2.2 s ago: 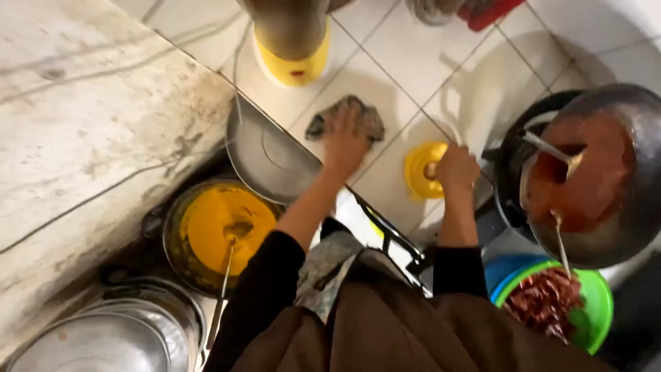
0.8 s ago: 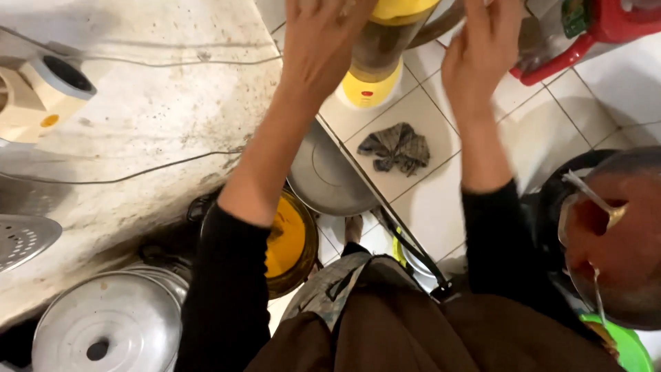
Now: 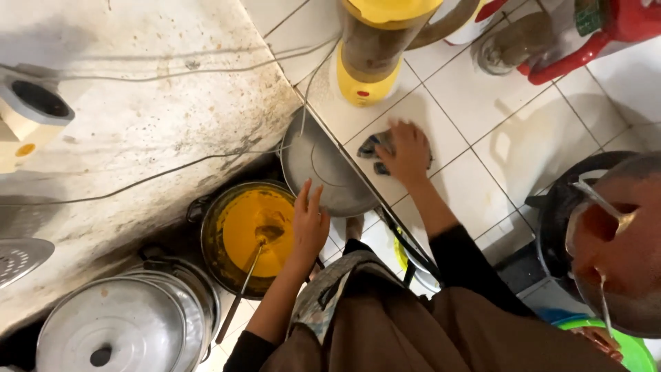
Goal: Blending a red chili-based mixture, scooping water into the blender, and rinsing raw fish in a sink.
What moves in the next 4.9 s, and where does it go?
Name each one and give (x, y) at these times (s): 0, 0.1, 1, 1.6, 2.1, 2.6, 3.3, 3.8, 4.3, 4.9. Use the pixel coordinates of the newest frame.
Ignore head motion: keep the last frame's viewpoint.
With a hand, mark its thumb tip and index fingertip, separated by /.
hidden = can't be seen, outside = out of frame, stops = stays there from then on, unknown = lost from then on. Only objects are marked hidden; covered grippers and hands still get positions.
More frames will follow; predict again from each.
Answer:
dark gray rag: (390, 150) (394, 151) (303, 235) (303, 250) (378, 165) (381, 157) stops
left hand: (322, 208)/(320, 186) (326, 207)/(323, 184) (284, 217)/(301, 223) (291, 235)/(295, 218) (290, 224)/(280, 204) (284, 227)/(273, 214) (303, 236)/(285, 212) stops
right hand: (378, 146)/(392, 117) (387, 164)/(389, 145) (305, 253)/(300, 234) (309, 278)/(296, 262) (383, 167)/(377, 146) (356, 95)/(399, 46) (351, 80)/(403, 42) (349, 83)/(396, 42) stops

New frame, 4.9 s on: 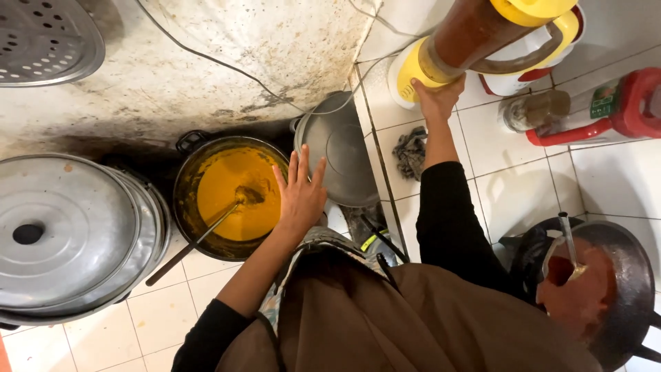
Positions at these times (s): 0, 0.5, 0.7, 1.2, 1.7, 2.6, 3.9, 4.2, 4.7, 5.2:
yellow blender lid: (534, 10) (534, 10) (534, 10) (534, 10) (534, 10) (534, 10) outside outside outside outside
left hand: (322, 190)/(323, 159) (320, 189)/(321, 159) (321, 188)/(322, 159) (321, 189)/(322, 160) (320, 186)/(323, 159) (321, 186)/(324, 160) (477, 11)/outside outside (498, 5)/outside outside

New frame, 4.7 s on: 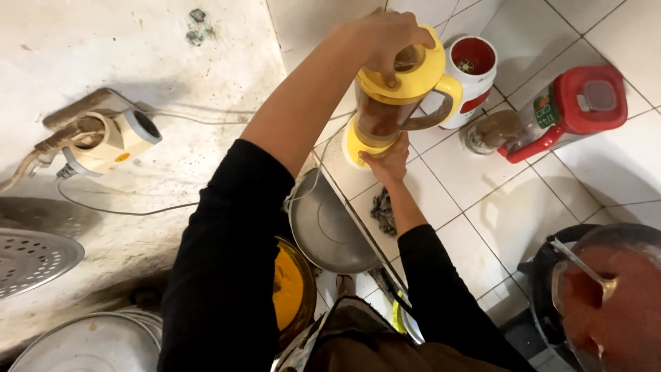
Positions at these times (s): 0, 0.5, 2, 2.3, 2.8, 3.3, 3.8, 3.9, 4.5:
yellow blender lid: (405, 62) (414, 39) (414, 60) (410, 62) (413, 68) (386, 106) stops
left hand: (385, 89)/(429, 47) (412, 58)/(422, 4) (410, 72)/(428, 21) (405, 78)/(428, 21) (401, 80)/(394, 53) (314, 259)/(310, 237) (308, 276)/(303, 255) stops
right hand: (359, 154)/(403, 125) (360, 154)/(403, 125) (360, 152)/(402, 125) (359, 153)/(398, 125) (360, 152)/(400, 125) (360, 150)/(398, 123) (360, 153)/(406, 125) (359, 159)/(405, 128) (360, 180)/(383, 157)

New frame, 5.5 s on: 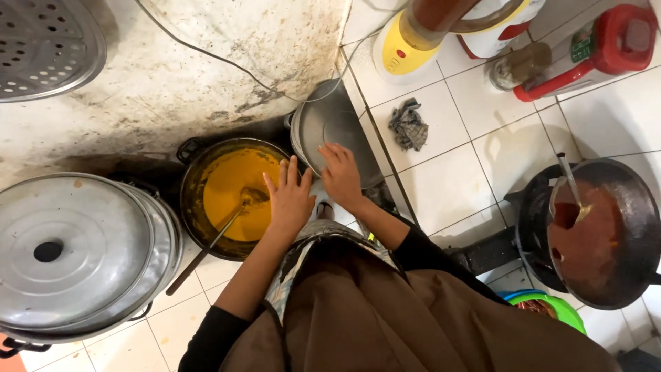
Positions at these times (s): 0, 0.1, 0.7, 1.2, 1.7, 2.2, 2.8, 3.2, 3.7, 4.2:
right hand: (327, 167)/(321, 148) (332, 160)/(330, 139) (391, 62)/(441, 51) (396, 51)/(442, 37) (397, 50)/(436, 34) stops

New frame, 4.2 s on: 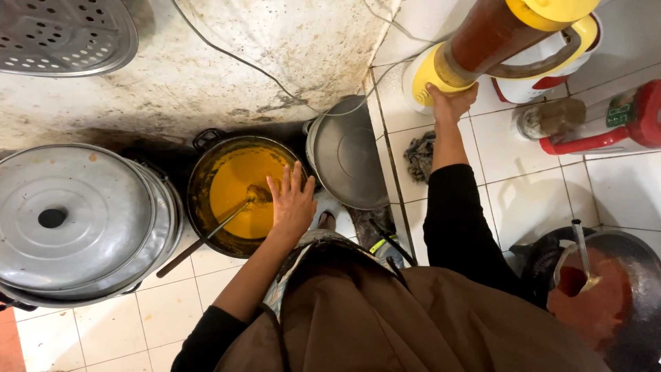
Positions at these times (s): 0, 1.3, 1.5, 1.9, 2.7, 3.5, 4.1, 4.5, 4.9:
left hand: (313, 204)/(310, 177) (314, 204)/(311, 178) (314, 204)/(310, 177) (316, 207)/(311, 180) (270, 246)/(254, 221) outside outside outside outside
right hand: (427, 84)/(470, 73) (429, 84)/(469, 72) (429, 83)/(469, 71) (426, 86)/(468, 74) (330, 144)/(356, 121) outside outside outside outside

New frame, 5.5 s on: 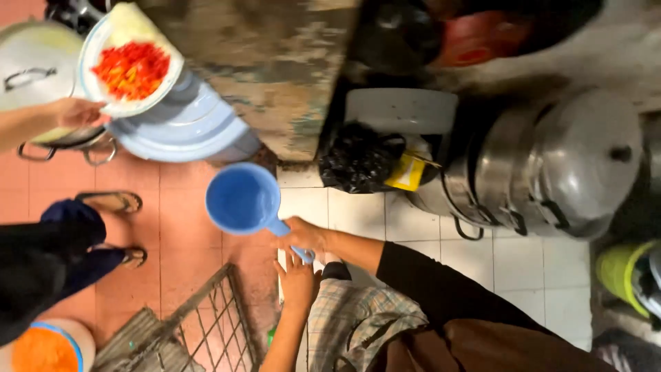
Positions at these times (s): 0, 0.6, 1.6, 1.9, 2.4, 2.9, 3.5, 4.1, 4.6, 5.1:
blue plastic water dipper: (248, 202) outside outside outside outside outside outside outside outside outside
left hand: (319, 271)/(307, 247) (486, 316)/(494, 292) outside outside outside outside outside outside outside outside
right hand: (271, 244)/(275, 242) outside outside outside outside outside outside outside outside outside

